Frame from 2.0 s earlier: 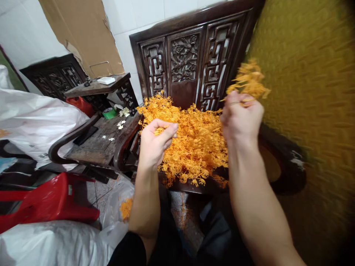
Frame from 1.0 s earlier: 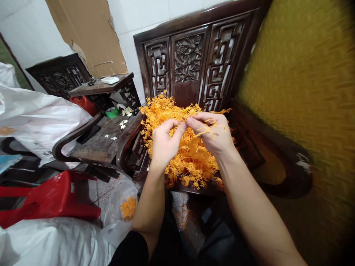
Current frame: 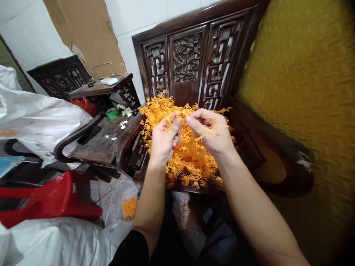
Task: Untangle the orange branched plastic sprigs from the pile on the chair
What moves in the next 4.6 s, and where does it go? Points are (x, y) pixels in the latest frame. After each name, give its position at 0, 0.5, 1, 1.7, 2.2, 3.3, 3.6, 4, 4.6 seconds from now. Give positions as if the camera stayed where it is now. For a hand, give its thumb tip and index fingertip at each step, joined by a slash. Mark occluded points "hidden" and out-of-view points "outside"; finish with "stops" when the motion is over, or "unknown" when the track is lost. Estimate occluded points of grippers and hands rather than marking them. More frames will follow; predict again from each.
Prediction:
orange branched plastic sprig: (201, 127) (200, 146) (235, 141) (216, 144) (220, 134) (212, 137) (238, 126) (219, 136) (201, 140)
left hand: (184, 116)/(180, 118) (189, 137)/(185, 142) (170, 126)/(172, 130) (188, 130)/(181, 142) (171, 124)/(174, 123) (184, 128)/(182, 128) (157, 118)/(156, 122) (184, 127)/(185, 130) (181, 123)/(179, 138)
right hand: (183, 120)/(190, 122) (184, 135)/(184, 138) (203, 125)/(208, 130) (187, 134)/(194, 142) (195, 129)/(199, 115) (183, 138)/(196, 130) (207, 123)/(221, 121) (195, 121)/(202, 115) (183, 134)/(189, 121)

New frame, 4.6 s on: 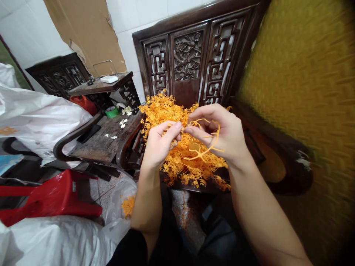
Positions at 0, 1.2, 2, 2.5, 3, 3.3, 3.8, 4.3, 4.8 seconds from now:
orange branched plastic sprig: (202, 139) hidden hidden (238, 96) (192, 101) (204, 96) (205, 109) (224, 96) (220, 98)
left hand: (182, 121)/(180, 136) (113, 169)/(113, 163) (123, 167)/(125, 160) (195, 123)/(199, 120) (196, 123)/(186, 123) (198, 127)/(189, 118) (193, 126)/(186, 116) (194, 125)/(188, 129) (187, 115)/(179, 109)

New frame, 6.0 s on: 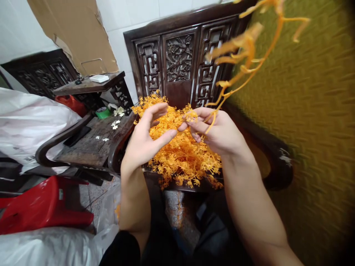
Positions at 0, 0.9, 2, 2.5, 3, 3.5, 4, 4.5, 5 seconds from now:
orange branched plastic sprig: (221, 102) (232, 124) (232, 127) (221, 133) (251, 114) (232, 124) (219, 133) (202, 129) (232, 131)
left hand: (176, 133)/(170, 105) (140, 102)/(137, 114) (185, 119)/(175, 124) (192, 118)/(180, 126) (186, 116)/(179, 118) (198, 119)/(185, 127) (185, 115)/(174, 124) (157, 105)/(154, 118) (185, 121)/(181, 138)
right hand: (185, 122)/(186, 120) (189, 130)/(192, 133) (180, 129)/(183, 128) (184, 130)/(189, 133) (212, 105)/(212, 110) (192, 133)/(197, 125) (186, 139)/(183, 136) (179, 149)/(185, 147) (190, 145)/(198, 141)

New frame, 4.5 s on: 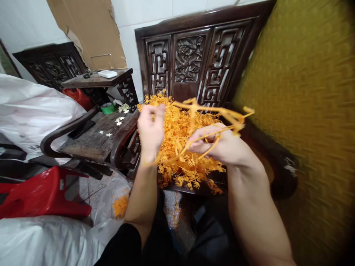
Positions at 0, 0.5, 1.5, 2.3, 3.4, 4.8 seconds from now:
orange branched plastic sprig: (208, 132) (240, 135) (201, 141) (238, 120) (237, 120) (245, 123)
left hand: (165, 104)/(160, 117) (192, 122)/(185, 139) (198, 126)/(190, 129) (179, 111)/(180, 112) (180, 117)/(187, 113) (187, 112)/(188, 114)
right hand: (183, 149)/(189, 148) (196, 147)/(204, 143) (183, 142)/(190, 143) (194, 118)/(194, 121) (198, 114)/(197, 123) (207, 113)/(202, 121)

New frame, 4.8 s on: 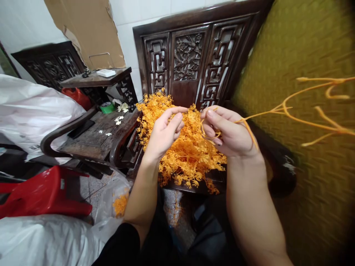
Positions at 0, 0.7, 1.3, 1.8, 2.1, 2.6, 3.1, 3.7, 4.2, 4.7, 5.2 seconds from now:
orange branched plastic sprig: (244, 120) (243, 133) (248, 116) (245, 110) (230, 118) (230, 139) (240, 116) (236, 125) (237, 116) (226, 120) (221, 135)
left hand: (186, 110)/(187, 112) (160, 102)/(157, 112) (202, 131)/(197, 130) (189, 121)/(185, 125) (186, 120)/(184, 121) (192, 127)/(185, 130) (189, 120)/(184, 121) (204, 123)/(200, 130) (188, 129)/(196, 127) (186, 113)/(182, 114) (181, 116)/(178, 121)
right hand: (205, 110)/(201, 119) (185, 133)/(192, 141) (230, 90)/(213, 111) (201, 115)/(218, 120) (193, 121)/(204, 124) (185, 144)/(203, 138) (200, 111)/(214, 98) (198, 111)/(210, 103) (214, 105)/(221, 98) (196, 120)/(195, 108) (183, 113)/(190, 117)

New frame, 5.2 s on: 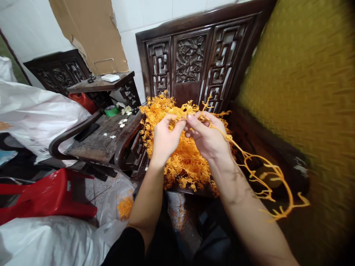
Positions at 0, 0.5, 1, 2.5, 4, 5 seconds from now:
orange branched plastic sprig: (226, 137) (232, 133) (262, 128) (250, 138) (232, 151) (232, 137)
left hand: (184, 119)/(182, 124) (196, 121)/(191, 124) (202, 132)/(191, 138) (188, 120)/(188, 122) (183, 124)/(179, 126) (197, 123)/(191, 128)
right hand: (186, 117)/(194, 120) (192, 116)/(208, 120) (227, 103)/(241, 116) (196, 128)/(216, 124) (182, 139)/(207, 136) (196, 116)/(218, 121)

